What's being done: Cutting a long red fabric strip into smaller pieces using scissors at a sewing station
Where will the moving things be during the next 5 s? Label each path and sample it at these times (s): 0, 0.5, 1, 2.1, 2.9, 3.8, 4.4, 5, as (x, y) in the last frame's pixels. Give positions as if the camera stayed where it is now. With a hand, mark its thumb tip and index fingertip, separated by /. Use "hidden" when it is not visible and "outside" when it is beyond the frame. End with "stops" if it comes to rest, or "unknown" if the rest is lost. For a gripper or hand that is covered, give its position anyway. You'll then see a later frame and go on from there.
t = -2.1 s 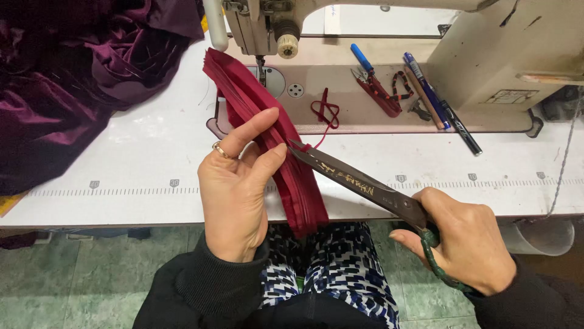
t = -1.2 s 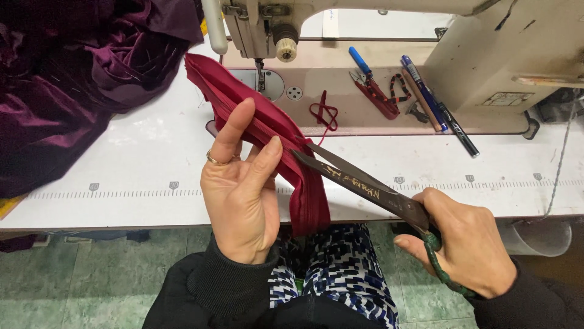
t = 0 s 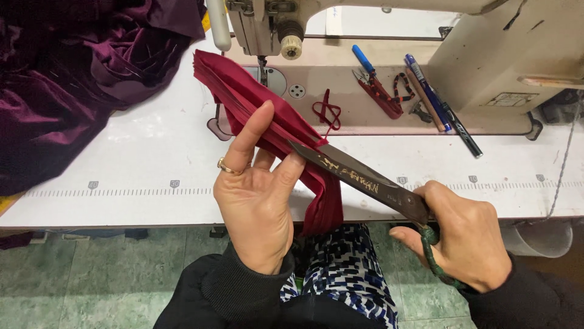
left hand: (303, 156)/(267, 110) (315, 164)/(280, 116) (316, 163)/(279, 115) (334, 175)/(276, 113) (339, 176)/(266, 109) (343, 180)/(259, 110) (276, 140)/(267, 125) (275, 121)/(267, 122)
right hand: (395, 230)/(419, 205) (394, 227)/(416, 202) (398, 228)/(422, 213) (393, 229)/(421, 215) (392, 228)/(418, 213) (390, 226)/(417, 211) (394, 226)/(422, 215) (392, 232)/(421, 220)

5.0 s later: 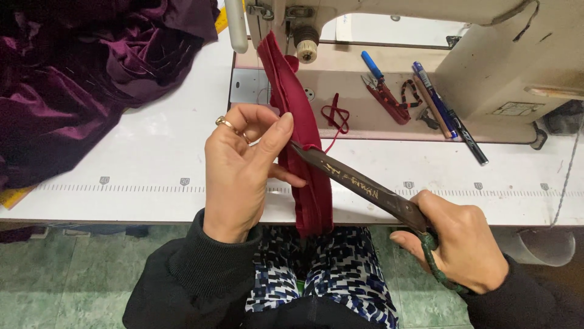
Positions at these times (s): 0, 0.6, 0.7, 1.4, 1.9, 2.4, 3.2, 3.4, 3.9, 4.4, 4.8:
long red fabric strip with zipper: (303, 137) (302, 135) (302, 134) (295, 145) (298, 149) (302, 149) (311, 159) (314, 162) (321, 167) (328, 176) (332, 180)
left hand: (287, 122)/(279, 123) (288, 125)/(271, 123) (287, 127)/(267, 125) (291, 136)/(279, 112) (291, 140)/(276, 113) (298, 149)/(268, 112) (306, 157)/(272, 119) (306, 157)/(271, 120) (313, 158)/(271, 113) (324, 167)/(278, 117) (325, 168)/(264, 110)
right hand: (395, 235)/(424, 223) (394, 234)/(423, 224) (395, 234)/(423, 224) (396, 229)/(426, 220) (394, 230)/(417, 212) (391, 227)/(414, 209) (390, 228)/(416, 214) (392, 228)/(417, 218) (389, 229)/(415, 214) (388, 225)/(415, 217) (388, 230)/(412, 213)

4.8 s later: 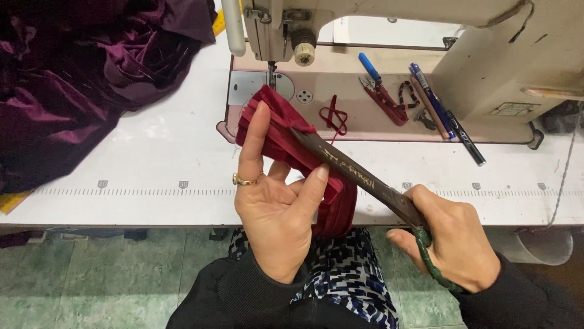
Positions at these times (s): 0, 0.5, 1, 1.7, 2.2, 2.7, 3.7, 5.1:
long red fabric strip with zipper: (333, 183) (338, 185) (344, 191) (349, 191) (349, 190) (351, 195) (322, 186) (320, 185)
left hand: (326, 171)/(264, 113) (333, 174)/(270, 115) (336, 180)/(271, 121) (342, 184)/(271, 119) (340, 184)/(270, 121) (344, 183)/(279, 122) (304, 148)/(293, 144) (305, 149)/(292, 147)
right hand: (389, 231)/(413, 214) (388, 227)/(412, 213) (386, 232)/(407, 218) (394, 235)/(415, 229) (394, 236)/(416, 230) (389, 233)/(413, 217) (395, 237)/(421, 229) (395, 240)/(418, 230)

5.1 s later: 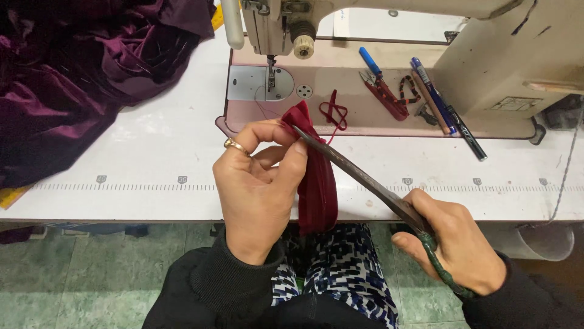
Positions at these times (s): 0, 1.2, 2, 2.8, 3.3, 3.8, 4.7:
large tailor's scissors with green-wrapped handles: (401, 207) (402, 207) (404, 205) (403, 206) (405, 206) (403, 206) (396, 135)
long red fabric strip with zipper: (318, 181) (316, 182) (323, 185) (324, 187) (320, 186) (321, 188) (298, 185)
left hand: (302, 145)/(290, 143) (301, 144)/(293, 129) (304, 148)/(298, 132) (306, 153)/(300, 136) (305, 157)/(301, 135) (309, 160)/(305, 140) (274, 144)/(269, 136)
right hand: (393, 236)/(417, 226) (392, 236)/(417, 229) (393, 232)/(419, 217) (392, 234)/(422, 221) (396, 233)/(425, 223) (394, 233)/(422, 223) (396, 167)/(409, 141)

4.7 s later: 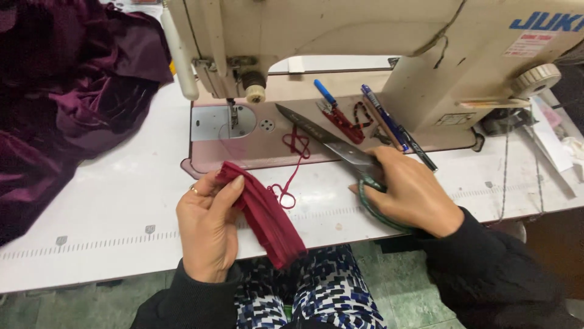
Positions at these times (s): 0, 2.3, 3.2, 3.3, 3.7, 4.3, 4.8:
large tailor's scissors with green-wrapped handles: (354, 156) (342, 140) stops
long red fabric strip with zipper: (266, 218) (194, 224) (281, 209) (292, 191) (298, 197) (192, 193) (212, 165)
left hand: (239, 180)/(233, 173) (172, 189)/(176, 187) (280, 195)/(274, 172) (282, 207)/(272, 161) (294, 226)/(297, 214) (138, 87)/(162, 87) (196, 192)/(200, 186)
right hand: (358, 187)/(366, 161) (526, 228)/(523, 224) (270, 227)/(276, 238) (279, 208)/(283, 221) (299, 183)/(305, 208) (253, 283)/(244, 296) (254, 172)/(227, 169)

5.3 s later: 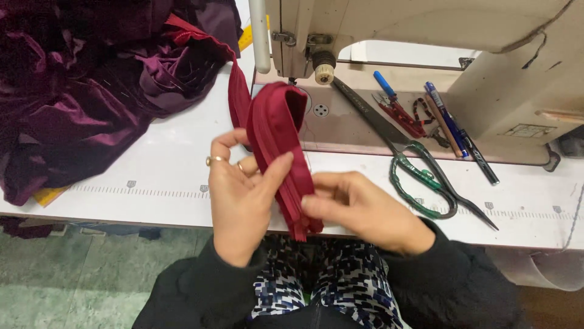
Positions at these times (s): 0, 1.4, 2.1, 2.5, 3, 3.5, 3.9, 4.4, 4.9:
large tailor's scissors with green-wrapped handles: (395, 139) (407, 145) (416, 222) (400, 228) (389, 225) (390, 228) (391, 229) (390, 227) (391, 222)
long red fabric strip with zipper: (269, 114) (240, 153) (237, 148) stops
left hand: (286, 159)/(250, 140) (301, 159)/(297, 130) (315, 154)/(304, 120) (322, 155)/(303, 114) (335, 167)/(316, 114) (336, 173)/(316, 120) (324, 158)/(309, 121) (325, 154)/(296, 109) (329, 155)/(299, 109)
right hand: (300, 206)/(291, 208) (446, 207)/(430, 147) (424, 257)/(431, 270) (441, 291)/(424, 234) (420, 272)/(403, 219) (417, 269)/(381, 254) (417, 269)/(400, 271) (404, 261)/(401, 270) (418, 260)/(391, 259)

